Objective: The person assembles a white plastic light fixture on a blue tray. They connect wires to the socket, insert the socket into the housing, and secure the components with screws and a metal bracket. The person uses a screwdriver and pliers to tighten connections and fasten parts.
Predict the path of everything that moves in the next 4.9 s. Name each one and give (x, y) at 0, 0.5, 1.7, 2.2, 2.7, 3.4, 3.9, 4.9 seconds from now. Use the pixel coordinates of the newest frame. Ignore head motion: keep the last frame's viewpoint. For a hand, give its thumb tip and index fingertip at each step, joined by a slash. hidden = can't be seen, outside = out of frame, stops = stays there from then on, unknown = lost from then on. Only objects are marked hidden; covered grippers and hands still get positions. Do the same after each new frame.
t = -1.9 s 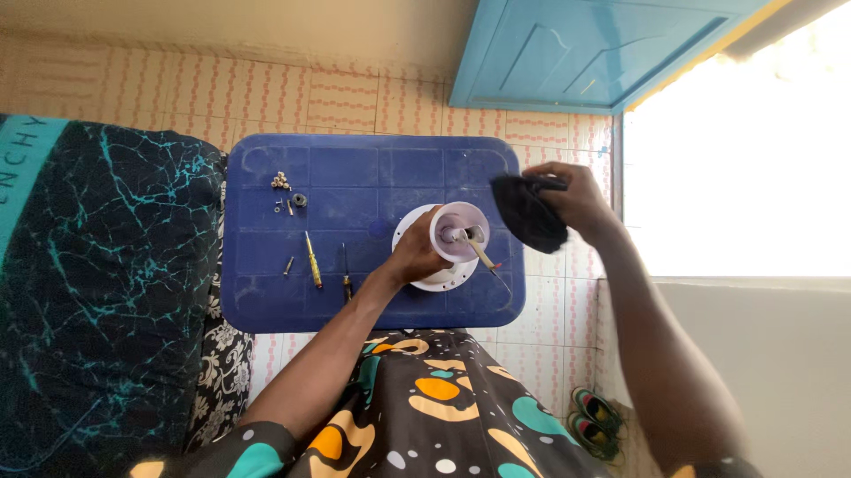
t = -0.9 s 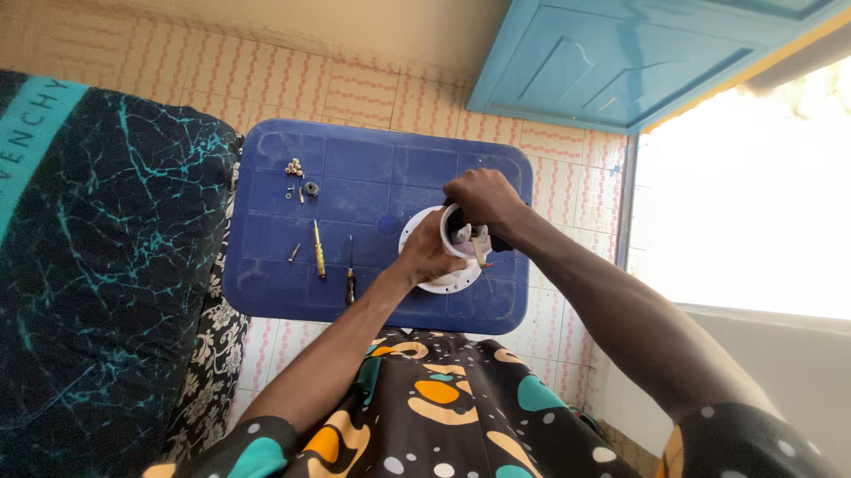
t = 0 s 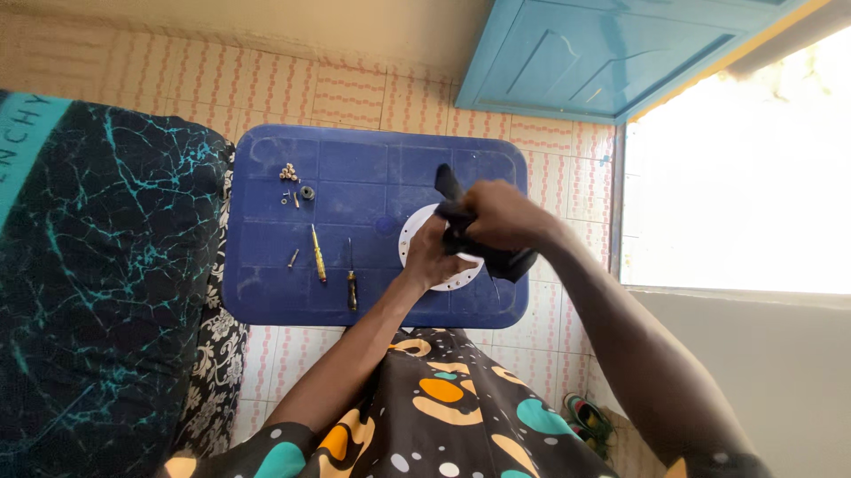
black cloth: (485, 243) (511, 264) (494, 294) stops
rod with two white cups: (455, 236) (455, 228) (450, 226) (468, 220) (489, 220) (489, 195) (483, 195) (491, 187)
left hand: (477, 266)/(463, 223) (458, 272)/(446, 213) (428, 259)/(420, 233) (419, 239)/(419, 221) (431, 240)/(432, 218) (451, 245)/(448, 234) (461, 253)/(453, 241) (455, 241)/(455, 233)
right hand: (462, 232)/(465, 226) (520, 251)/(519, 256) (437, 251)/(457, 220) (456, 234)/(466, 214) (481, 229)/(499, 212) (487, 193)/(492, 192) (478, 203)/(482, 187) (458, 221)/(500, 191)

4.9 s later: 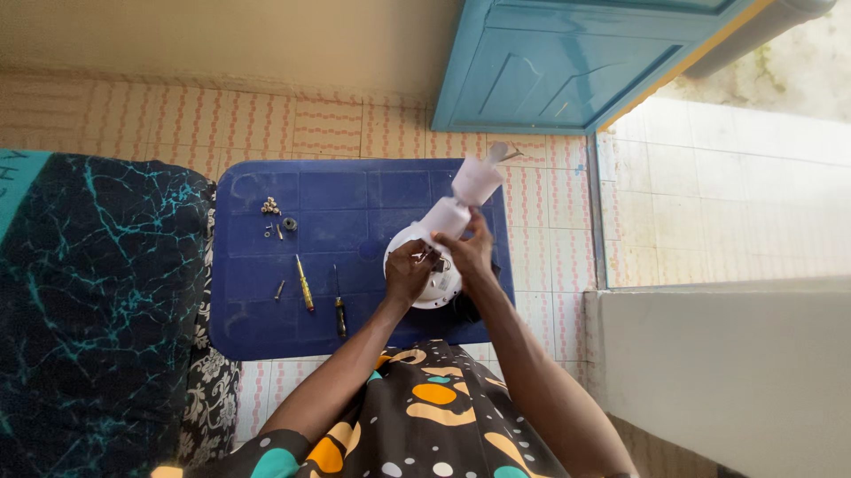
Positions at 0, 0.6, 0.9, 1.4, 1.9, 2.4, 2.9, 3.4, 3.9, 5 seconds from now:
rod with two white cups: (463, 199) (475, 181) (476, 195) (472, 208) (485, 217) (484, 233) (479, 235) (465, 246) (487, 224) (486, 241)
left hand: (434, 255)/(433, 247) (446, 258)/(444, 240) (445, 271)/(440, 245) (438, 277)/(423, 231) (440, 275)/(433, 251) (436, 274)/(435, 262) (434, 274)/(436, 259) (430, 280)/(433, 265) (435, 282)/(432, 261) (431, 269)/(430, 261)
right hand: (434, 234)/(472, 202) (457, 214)/(472, 194) (470, 196)/(474, 187) (463, 218)/(468, 195) (477, 222)/(473, 204) (476, 240)/(470, 220) (467, 246)/(465, 225) (450, 256)/(459, 231) (479, 230)/(478, 216) (468, 252)/(470, 230)

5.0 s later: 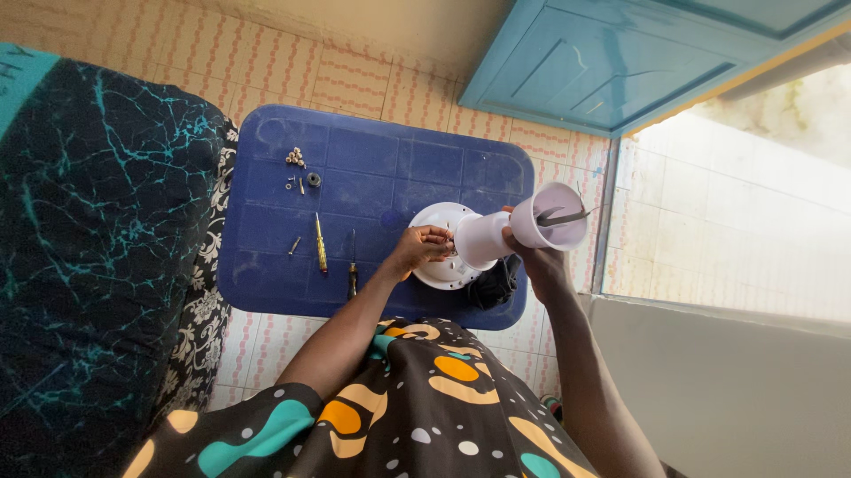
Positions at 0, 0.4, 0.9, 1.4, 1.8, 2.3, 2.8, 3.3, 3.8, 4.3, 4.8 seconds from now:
rod with two white cups: (517, 227) (497, 231) (502, 233) (503, 241) (498, 235) (499, 233) (497, 238) (498, 227) (483, 238) (482, 245) (482, 236)
left hand: (452, 246)/(451, 239) (450, 255)/(447, 241) (458, 253)/(464, 240) (456, 261)/(465, 244) (456, 258)/(462, 241) (457, 257)/(467, 242) (456, 254)/(468, 239) (455, 255)/(462, 237) (457, 251)/(450, 238) stops
right hand: (505, 233)/(507, 213) (485, 235)/(490, 213) (498, 247)/(506, 212) (540, 249)/(535, 209) (513, 221)/(526, 206) (529, 198)/(554, 195) (509, 238)/(540, 226) (526, 228)/(542, 200) (514, 240)/(519, 229) (513, 253)/(525, 243) (508, 235)/(517, 228)

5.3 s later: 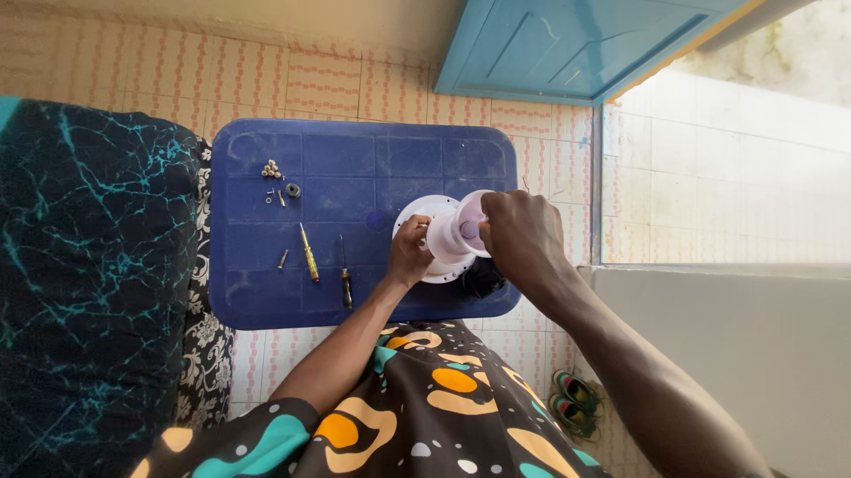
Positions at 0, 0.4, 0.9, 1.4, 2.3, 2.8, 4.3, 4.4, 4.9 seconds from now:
rod with two white cups: (459, 230) (453, 227) (448, 226) (453, 227) (453, 229) (455, 219) (434, 230) stops
small metal bolt: (281, 198) (281, 198) (281, 198) (281, 198) (282, 193) (399, 200) (499, 223) (485, 218) hidden
left hand: (445, 242)/(443, 229) (446, 243)/(445, 229) (442, 247)/(445, 233) (385, 225)/(381, 212) (296, 203)/(294, 204) (417, 228)/(421, 224) (424, 260)/(384, 228) (420, 256)/(398, 227) (431, 249)/(404, 229)
right hand: (484, 225)/(493, 220) (462, 225)/(474, 215) (462, 229)/(469, 222) (478, 218)/(481, 206) (489, 227)/(497, 221) (507, 221)/(514, 207) (505, 219)/(498, 211) (490, 213)/(485, 207) (462, 201)/(448, 202)

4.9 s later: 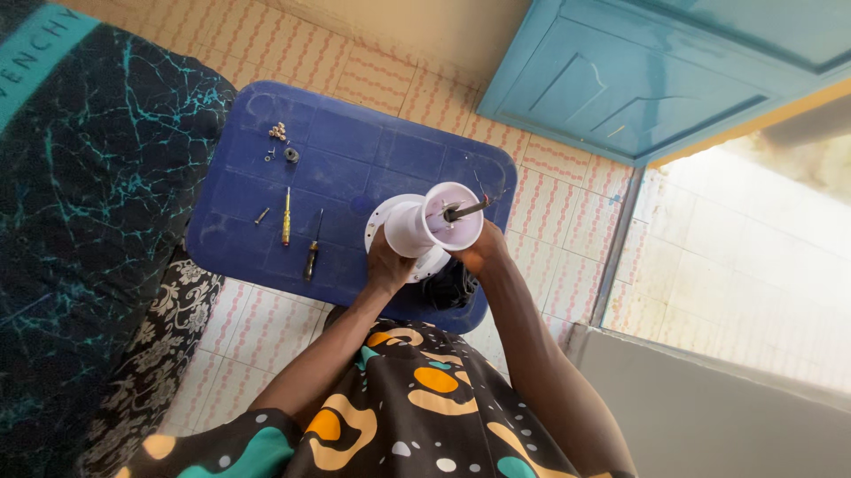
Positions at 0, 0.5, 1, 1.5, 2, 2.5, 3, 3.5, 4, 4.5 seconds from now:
rod with two white cups: (433, 223) (424, 200) (445, 192) (483, 225) (489, 220) (482, 215) (472, 206) (457, 178) (343, 166) (327, 174)
round white fixture base: (407, 239) (407, 239) (407, 239) (407, 239) (407, 239) (407, 239) (444, 241) (447, 236) (436, 234) (429, 234)
left hand: (425, 246)/(404, 220) (413, 236)/(406, 244) (445, 247)/(438, 239) (454, 260)/(458, 236) (456, 248)/(455, 237) (459, 249)/(451, 235) (457, 245)/(449, 232) (449, 225)/(442, 218) (395, 194)/(398, 202) (388, 200)/(391, 204)
right hand: (467, 208)/(454, 206) (461, 208)/(459, 208) (482, 235)/(480, 228) (495, 250)/(490, 244) (476, 292)/(473, 291) (451, 307)/(454, 293) (447, 292)/(438, 303) (441, 270)/(436, 291) (446, 243)/(456, 265) (455, 216)/(464, 244)

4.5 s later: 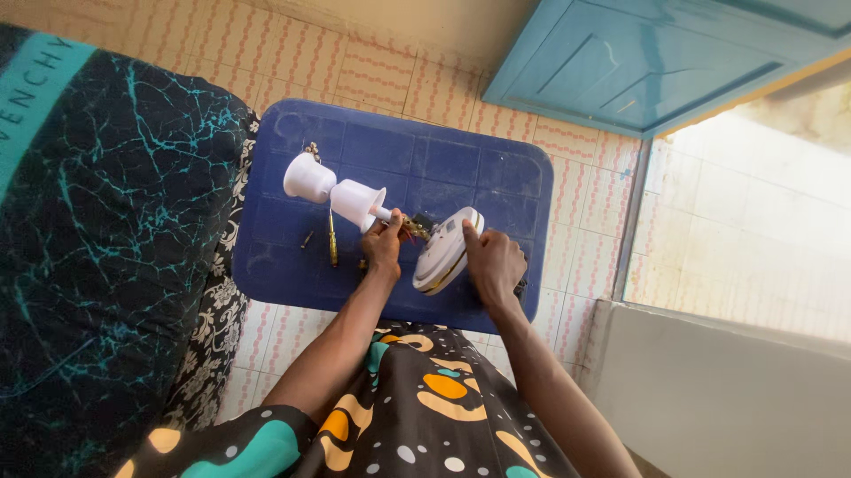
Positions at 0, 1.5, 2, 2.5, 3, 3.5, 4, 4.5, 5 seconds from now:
rod with two white cups: (334, 193) (346, 177) (362, 165) (361, 165) (378, 152) (372, 160) (386, 158) stops
round white fixture base: (448, 251) (427, 267) (430, 270) (432, 265) (425, 270) (422, 271) (418, 271) (424, 268) (428, 269)
left hand: (398, 212)/(401, 214) (412, 209)/(411, 217) (418, 210)/(409, 204) (408, 211)/(411, 202) (413, 209)/(419, 200) (415, 214)/(417, 202) (422, 213)/(424, 209) (421, 219)/(423, 211) (425, 220)/(427, 213)
right hand: (470, 225)/(481, 252) (428, 226)/(428, 224) (432, 229)/(434, 225) (435, 230)/(439, 226) stops

